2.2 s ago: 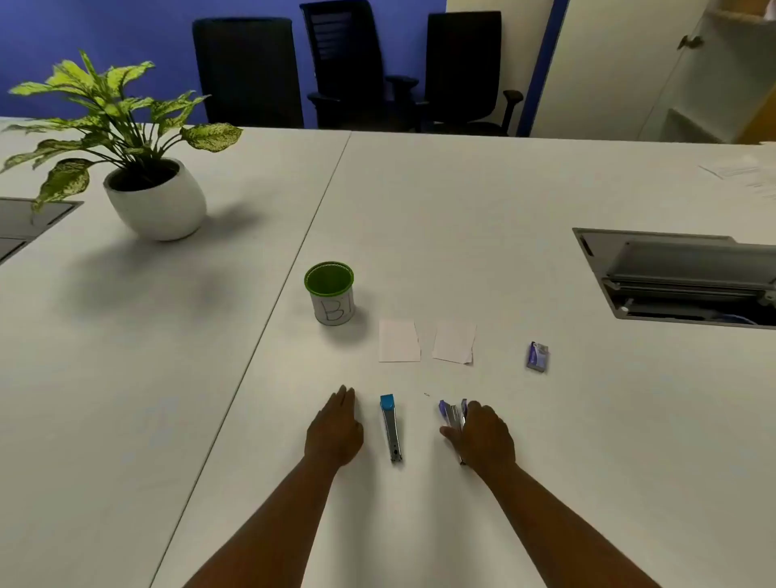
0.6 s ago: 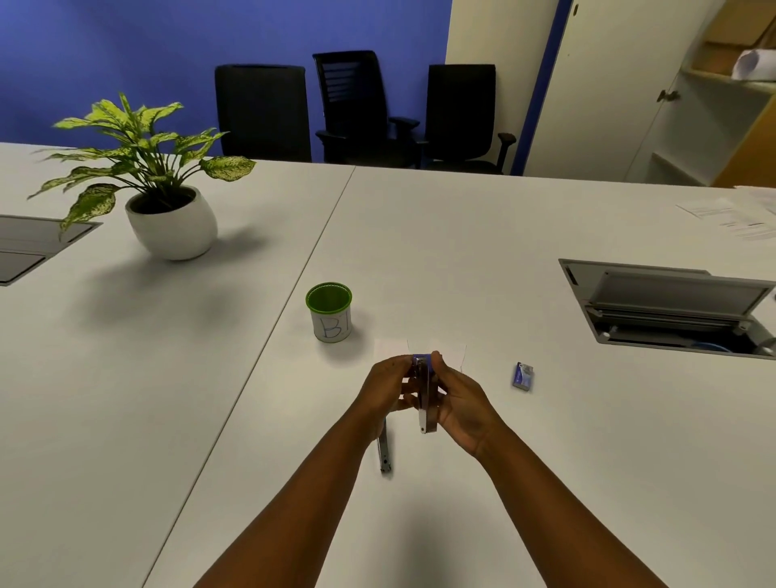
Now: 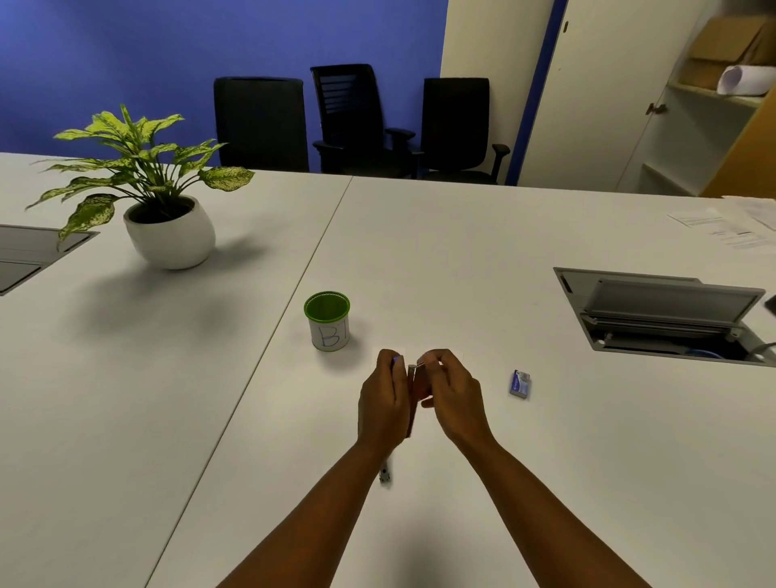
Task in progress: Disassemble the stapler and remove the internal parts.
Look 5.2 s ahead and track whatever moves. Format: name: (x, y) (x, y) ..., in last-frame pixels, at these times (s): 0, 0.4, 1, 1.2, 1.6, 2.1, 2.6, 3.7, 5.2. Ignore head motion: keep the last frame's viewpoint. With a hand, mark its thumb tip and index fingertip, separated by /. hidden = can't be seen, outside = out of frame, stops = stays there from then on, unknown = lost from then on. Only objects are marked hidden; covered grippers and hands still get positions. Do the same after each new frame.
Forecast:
purple and silver stapler: (410, 398) (410, 366) (407, 403) (385, 398) (376, 372) (397, 390) (405, 404) (432, 432) (418, 396)
left hand: (397, 355)/(406, 371) (399, 354)/(411, 372) (357, 360)/(376, 364) (342, 347)/(364, 350) (330, 333)/(344, 329) (359, 341)/(376, 343) (369, 346)/(382, 344) (391, 374)/(405, 370) (400, 336)/(414, 341)
right hand: (428, 354)/(417, 364) (411, 350)/(417, 372) (429, 351)/(427, 372) (420, 356)/(417, 370) (416, 400)/(410, 385) (395, 365)/(382, 335) (399, 375)/(377, 342) (413, 385)/(409, 381) (413, 419)/(409, 401)

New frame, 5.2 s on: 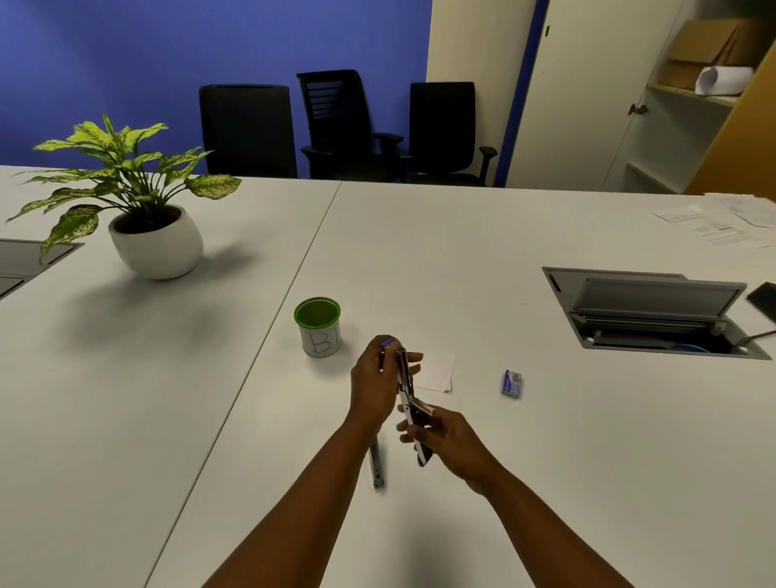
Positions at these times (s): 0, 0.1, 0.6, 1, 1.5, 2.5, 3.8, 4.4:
purple and silver stapler: (409, 400) (409, 404) (426, 438) (424, 447) (428, 448) (424, 439) (433, 437) (431, 432)
left hand: (389, 341)/(403, 345) (393, 342)/(405, 346) (400, 434)/(402, 431) (386, 453)/(395, 441) (396, 465)/(405, 445) (408, 461)/(406, 441) (412, 424)/(413, 435) (416, 412)/(414, 427)
right hand: (405, 424)/(400, 405) (406, 425)/(399, 412) (459, 451)/(448, 435) (463, 448)/(443, 430) (472, 442)/(451, 422) (458, 424)/(445, 415) (462, 439)/(453, 444) (441, 439)/(434, 408)

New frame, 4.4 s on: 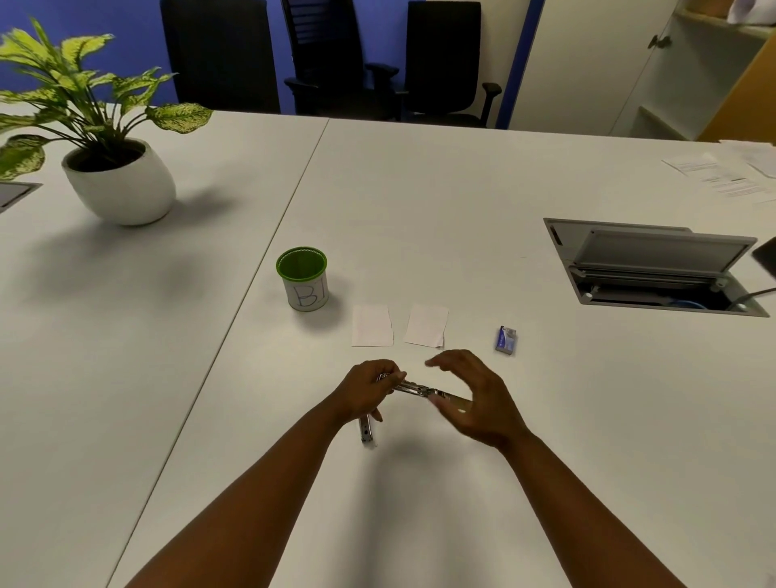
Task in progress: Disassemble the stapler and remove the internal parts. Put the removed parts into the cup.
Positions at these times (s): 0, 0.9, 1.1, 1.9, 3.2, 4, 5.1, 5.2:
purple and silver stapler: (422, 390) (409, 388) (417, 376) (425, 358) (404, 350) (420, 389) (438, 401) (438, 401)
small clump of staples: hidden hidden hidden hidden (430, 386) (433, 441) hidden hidden
left hand: (406, 370)/(404, 385) (390, 363)/(402, 383) (387, 365)/(406, 379) (397, 364)/(409, 373) (374, 358)/(384, 366) (390, 383)/(396, 389) (320, 391)/(336, 390) (318, 393)/(336, 391)
right hand: (432, 398)/(425, 367) (426, 396)/(427, 393) (443, 401)/(432, 395) (438, 400)/(422, 372) (436, 384)/(435, 382) (439, 397)/(436, 385) (393, 435)/(385, 431) (384, 453)/(380, 447)

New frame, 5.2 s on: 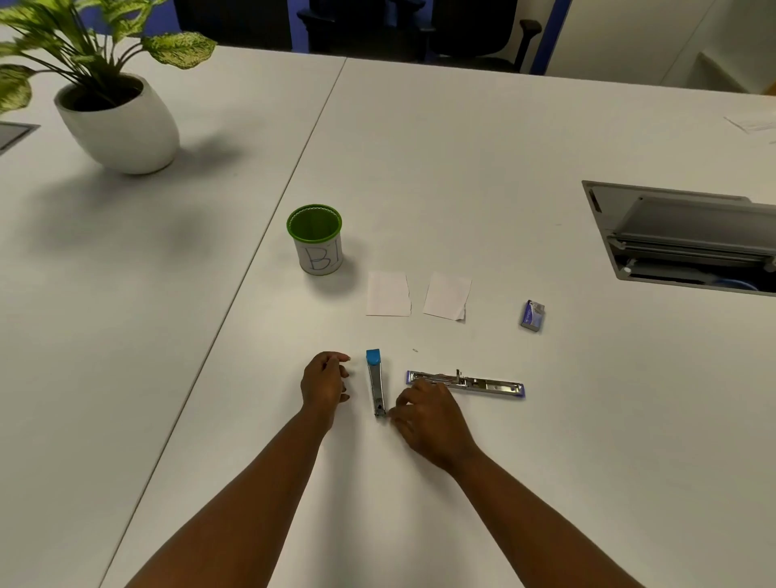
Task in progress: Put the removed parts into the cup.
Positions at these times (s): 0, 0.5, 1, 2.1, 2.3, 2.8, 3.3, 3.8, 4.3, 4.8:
small clump of staples: hidden hidden hidden (447, 420) (431, 383) (379, 345) (355, 327) (362, 328) hidden hidden
left hand: (330, 363)/(348, 362) (327, 363)/(347, 359) (358, 346)/(377, 353) (399, 364)/(409, 373) (394, 367)/(412, 383) (373, 337)/(394, 344) (348, 321)/(369, 325) (354, 322)/(372, 327) (316, 272)/(325, 271) (290, 209)/(305, 211)
right hand: (397, 429)/(393, 424) (396, 446)/(398, 440) (402, 368)/(400, 369) (445, 414)/(443, 414) (433, 389)/(433, 388) (429, 340)/(428, 336) (423, 340)/(418, 343) (386, 317)/(386, 319) (379, 302)/(375, 303) (355, 267)/(331, 226)

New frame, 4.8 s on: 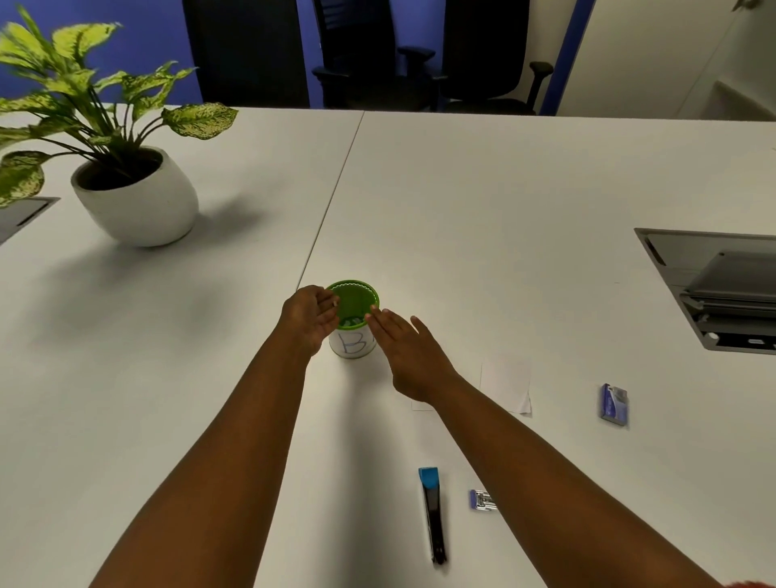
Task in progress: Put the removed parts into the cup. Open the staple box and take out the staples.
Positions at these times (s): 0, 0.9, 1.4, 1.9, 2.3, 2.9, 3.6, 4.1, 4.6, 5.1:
small blue staple box: (615, 404) (615, 404) (608, 418) (585, 431) (532, 477) (531, 488) (519, 487) stops
left hand: (324, 293)/(341, 295) (354, 296)/(353, 280) (412, 392)/(424, 376) (501, 439)/(521, 430) (504, 453)/(521, 436) (508, 484)/(536, 462) (491, 475)/(520, 473) (493, 481)/(512, 474) (485, 476)/(503, 465) (488, 479)/(503, 465)
right hand: (400, 355)/(370, 309) (525, 373)/(528, 341) (606, 426)/(607, 402) (588, 459)/(600, 408) (537, 515)/(543, 452) (570, 499)/(561, 468) (560, 494)/(550, 463) (568, 483)/(567, 465) (577, 472)/(571, 473) (581, 463)/(578, 478)

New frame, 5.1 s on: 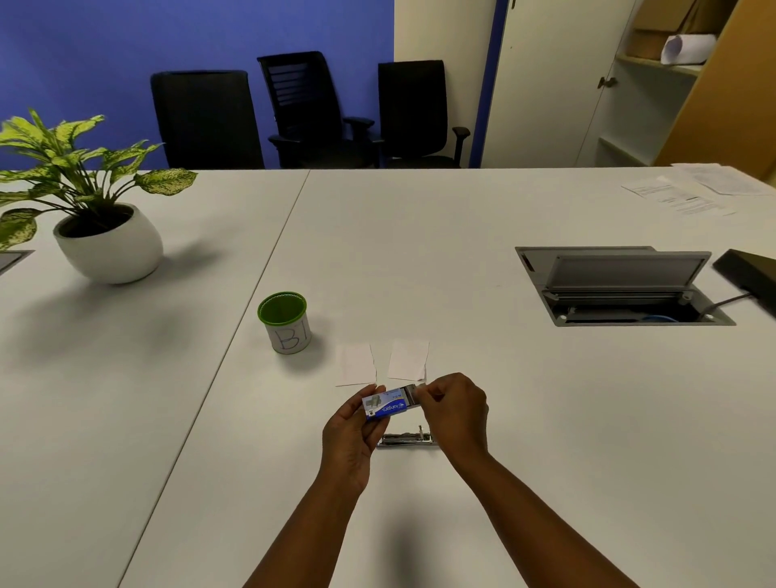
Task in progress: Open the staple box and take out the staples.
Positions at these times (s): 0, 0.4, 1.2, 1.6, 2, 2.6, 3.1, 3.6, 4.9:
small blue staple box: (389, 402) (392, 402) (394, 402) (394, 401) (360, 394) (361, 401) (386, 405) (391, 408) (394, 408)
strip of staples: hidden hidden (418, 383) (421, 374) (438, 444) (435, 481) stops
left hand: (364, 398)/(375, 389) (370, 398)/(378, 389) (372, 399)/(381, 391) (371, 399)/(382, 390) (342, 398)/(347, 385) (341, 401)/(350, 390) (363, 402)/(373, 391) (372, 405)/(380, 395) (372, 406)/(380, 394)
right hand: (423, 380)/(426, 394) (406, 399)/(423, 394) (415, 387)/(424, 392) (423, 380)/(426, 378) (439, 446)/(437, 441) (444, 423)/(434, 416) (410, 391)/(414, 391) stops

